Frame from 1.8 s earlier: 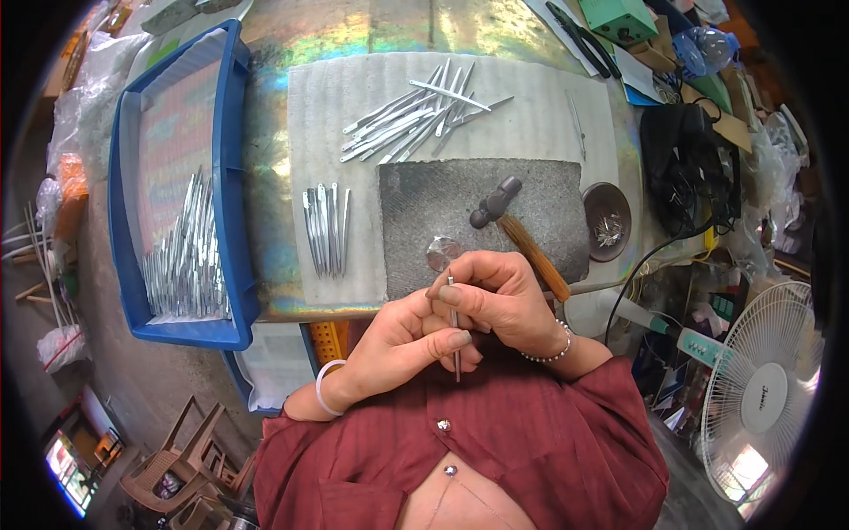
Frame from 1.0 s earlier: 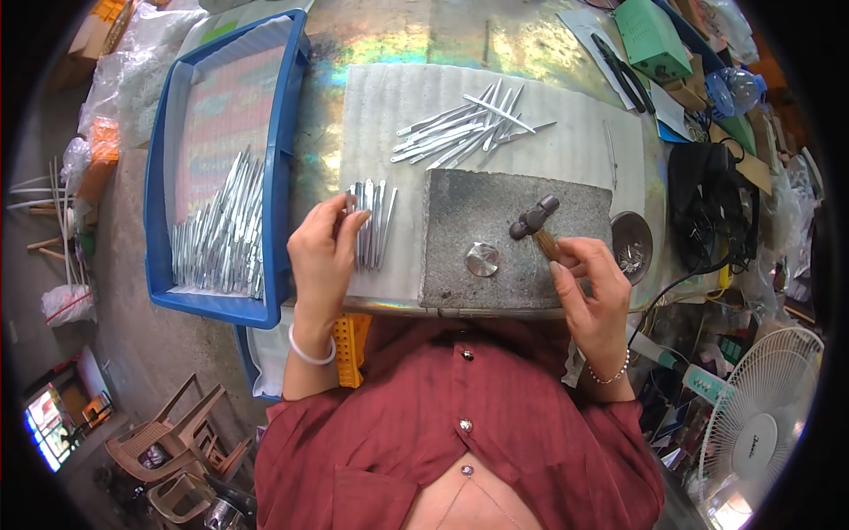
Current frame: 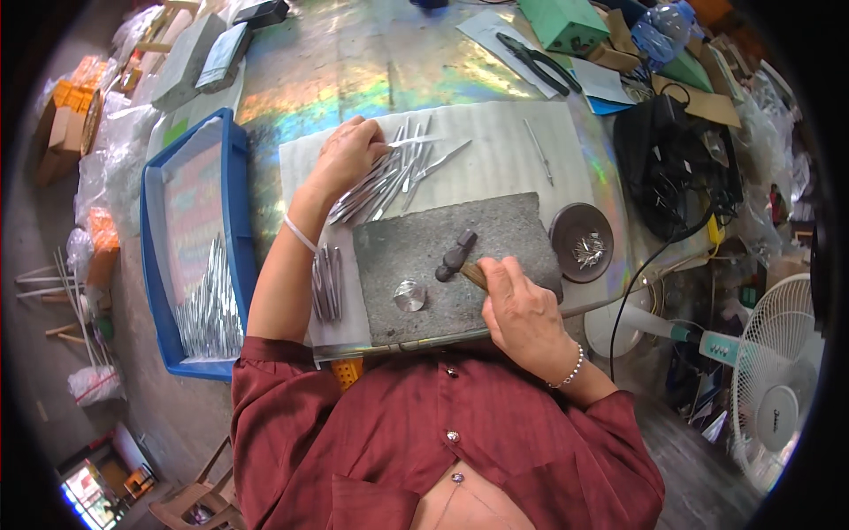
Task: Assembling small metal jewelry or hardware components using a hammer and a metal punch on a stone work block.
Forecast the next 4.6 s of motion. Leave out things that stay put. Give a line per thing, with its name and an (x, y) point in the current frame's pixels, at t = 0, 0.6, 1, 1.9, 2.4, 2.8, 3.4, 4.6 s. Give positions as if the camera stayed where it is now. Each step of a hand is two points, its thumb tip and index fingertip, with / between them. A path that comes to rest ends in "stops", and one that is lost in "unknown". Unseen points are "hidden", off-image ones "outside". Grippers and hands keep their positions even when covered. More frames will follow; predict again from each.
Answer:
ball-peen hammer with wooden handle: (479, 277) (473, 272) (473, 269) (606, 232) (574, 220) (599, 212) (498, 260) (456, 292)
slim silver metal handle piece: (405, 142) (408, 122) (406, 121) (345, 295) (367, 319) (360, 306) (356, 300) (367, 316)
tiny metal pin: hidden hidden hidden hidden hidden hidden (462, 293) (423, 337)
left hand: (385, 149)/(378, 143) (395, 133)/(382, 128) (393, 129)/(385, 121) (325, 291)/(318, 286) (365, 320)/(368, 313) (382, 313)/(387, 307) (377, 321)/(381, 300) (391, 330)/(397, 322)
right hand: (492, 301)/(487, 263) (487, 289)/(487, 268) (488, 289)/(485, 260) (601, 237)/(608, 233) (581, 235)/(587, 233) (591, 225)/(596, 219) (473, 297)/(472, 287) (439, 327)/(433, 313)

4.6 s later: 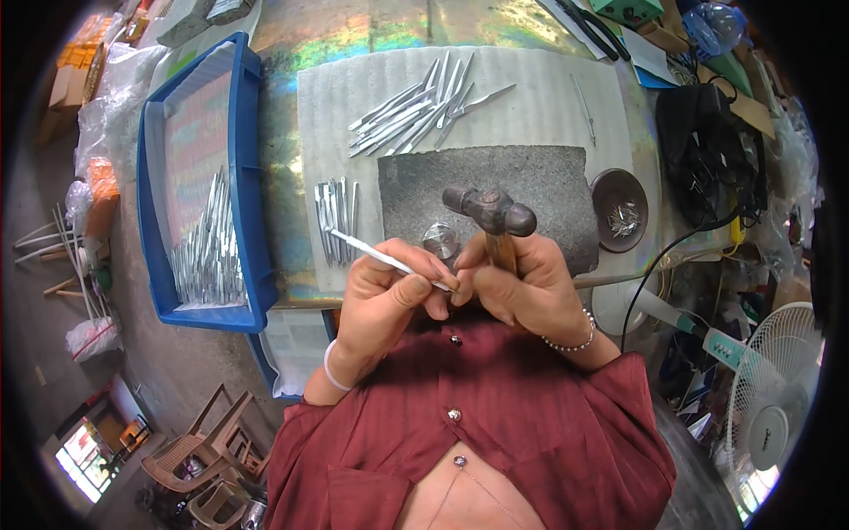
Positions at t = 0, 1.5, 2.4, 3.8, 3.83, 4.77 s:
ball-peen hammer with wooden handle: (499, 242) (494, 226) (436, 332) (522, 326) stops
slim silver metal handle piece: (391, 261) (384, 252) (443, 270) (449, 261) stops
left hand: (419, 279)/(426, 271) (426, 251)/(430, 246) (462, 293)/(452, 251) (435, 260)/(447, 252) (435, 260)/(447, 252) (440, 255)/(448, 251)
right hand: (475, 280)/(469, 264) (480, 245)/(480, 218) (439, 319)/(436, 296) (539, 341)/(524, 300) (539, 340)/(524, 301) (555, 349)/(533, 302)

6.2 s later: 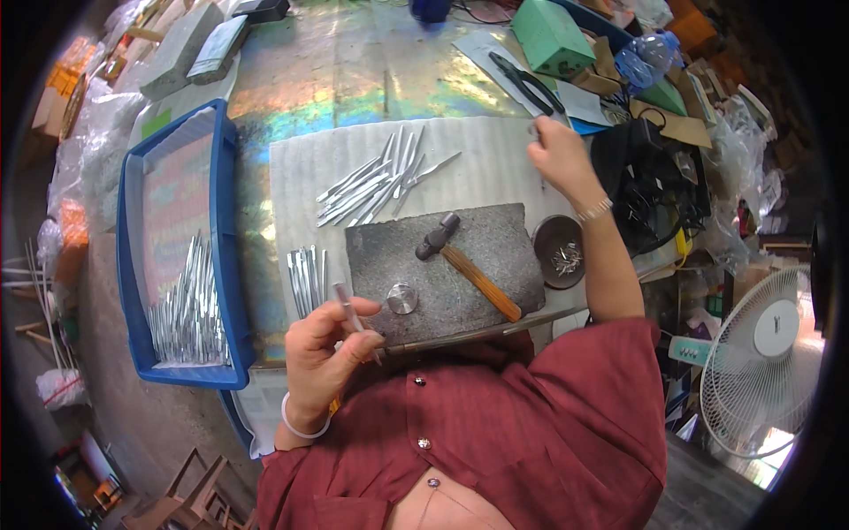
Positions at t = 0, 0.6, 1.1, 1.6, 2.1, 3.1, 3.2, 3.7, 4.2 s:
slim silver metal handle piece: (357, 323) (413, 320) (409, 320) (404, 349) (413, 342) (428, 332) (420, 325) (334, 306) (411, 312)
thin silver metal rod tool: (536, 134) (423, 311) (416, 314) (410, 340) (421, 333) (439, 323) (442, 315) (523, 141) (530, 163)
left hand: (374, 330)/(375, 309) (404, 329)/(408, 312) (407, 335)/(407, 325) (409, 325)/(408, 331) (423, 308)/(417, 320) (446, 301)/(430, 314) (437, 304)/(423, 314) (316, 300)/(318, 287) (386, 324)/(383, 319)
right hand: (539, 139)/(541, 131) (418, 322)/(415, 308) (413, 322)/(410, 312) (411, 293)/(424, 303) (422, 273)/(433, 287) (452, 268)/(458, 282) (463, 250)/(466, 265) (518, 135)/(525, 127) (422, 314)/(409, 304)

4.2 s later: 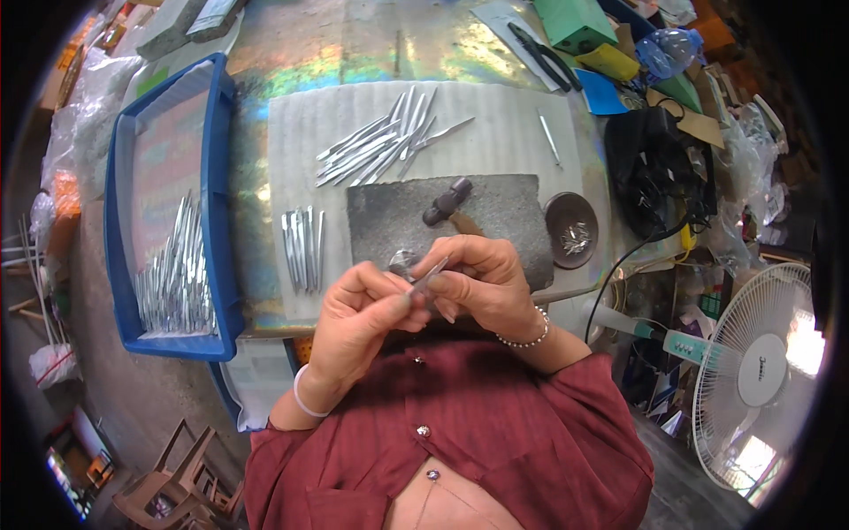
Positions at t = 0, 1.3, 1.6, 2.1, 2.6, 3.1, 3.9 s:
slim silver metal handle piece: (419, 284) (407, 328) (406, 328) (406, 333) (397, 326) (398, 326) (395, 335)
left hand: (391, 296)/(388, 290) (413, 335)/(402, 328) (415, 340)/(398, 332) (409, 338)/(402, 336) (411, 335)/(390, 326) (405, 338)/(395, 331) (396, 338)/(402, 335)
right hand: (431, 287)/(418, 274) (406, 295)/(402, 299) (406, 296)/(397, 302) (395, 301)/(394, 298) (394, 297)/(392, 296) (400, 298)/(396, 298) (390, 305)/(397, 306)

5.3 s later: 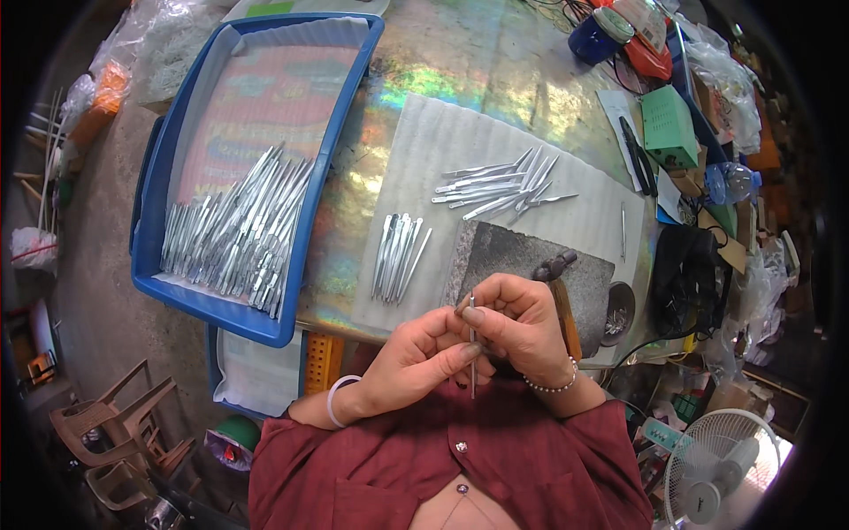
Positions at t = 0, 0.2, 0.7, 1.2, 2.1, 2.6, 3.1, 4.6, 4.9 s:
ball-peen hammer with wooden handle: (561, 298) (561, 298) (561, 298) (561, 298) (564, 297) (558, 305) (607, 298) (646, 306) (568, 317)
slim silver metal handle piece: (474, 346) (472, 345) (392, 316) (409, 258) hidden hidden hidden hidden hidden
slim silver metal handle piece: hidden hidden hidden hidden hidden (475, 163) (491, 174) (469, 317) (475, 302)
tiny metal pin: hidden hidden hidden hidden hidden hidden hidden (616, 313) (526, 343)
left hand: (472, 347)/(483, 340) (466, 353)/(479, 341) (360, 300)/(379, 301) (421, 239)/(409, 219) (409, 239)/(418, 224) (471, 164)/(465, 155) (491, 185)/(478, 181) (476, 321)/(483, 316) (486, 320)/(493, 321)
right hand: (473, 310)/(471, 310) (480, 314)/(475, 311) (479, 359)/(479, 326) (551, 339)/(547, 326) (569, 318)/(576, 287) (560, 319)/(565, 301) (603, 305)/(604, 295) (621, 316)/(624, 306) (537, 345)/(535, 334)

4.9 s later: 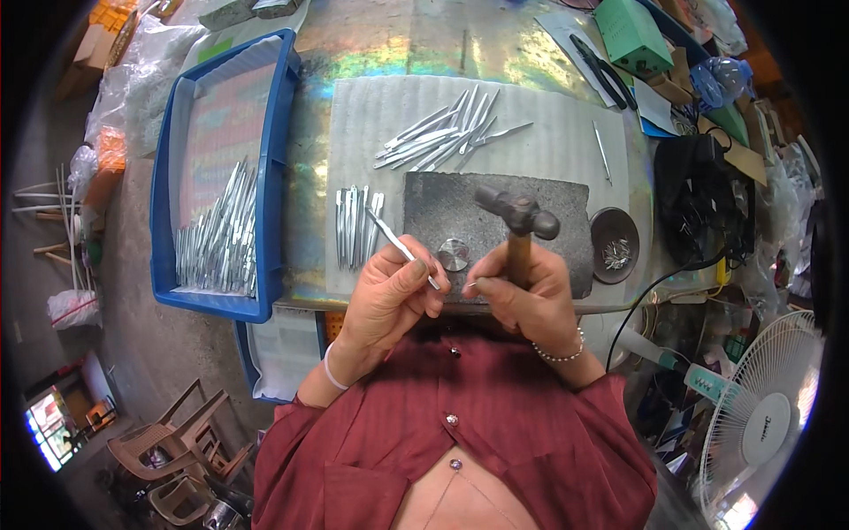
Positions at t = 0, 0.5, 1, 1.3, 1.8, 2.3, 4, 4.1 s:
ball-peen hammer with wooden handle: (519, 249) (497, 254) (462, 276) (533, 229) (520, 245) (515, 248) (513, 319) (506, 320)
slim silver metal handle piece: (402, 248) (412, 247) (406, 250) (384, 243) (402, 245) (413, 256) hidden hidden
tiny metal pin: (470, 284) (446, 276) hidden hidden hidden hidden hidden hidden
left hand: (415, 264)/(428, 264) (408, 248)/(423, 254) (414, 244)/(433, 252) (383, 241)/(399, 244) (438, 255)/(437, 253) (447, 261)/(445, 259) (462, 283)/(466, 267) (464, 283)/(466, 267)
right hand: (482, 284)/(480, 273) (452, 278)/(462, 272) (449, 276)/(458, 260) (512, 250)/(521, 216) (496, 263)/(500, 244) (494, 266)/(500, 250) (473, 319)/(477, 297) (473, 321)/(475, 300)

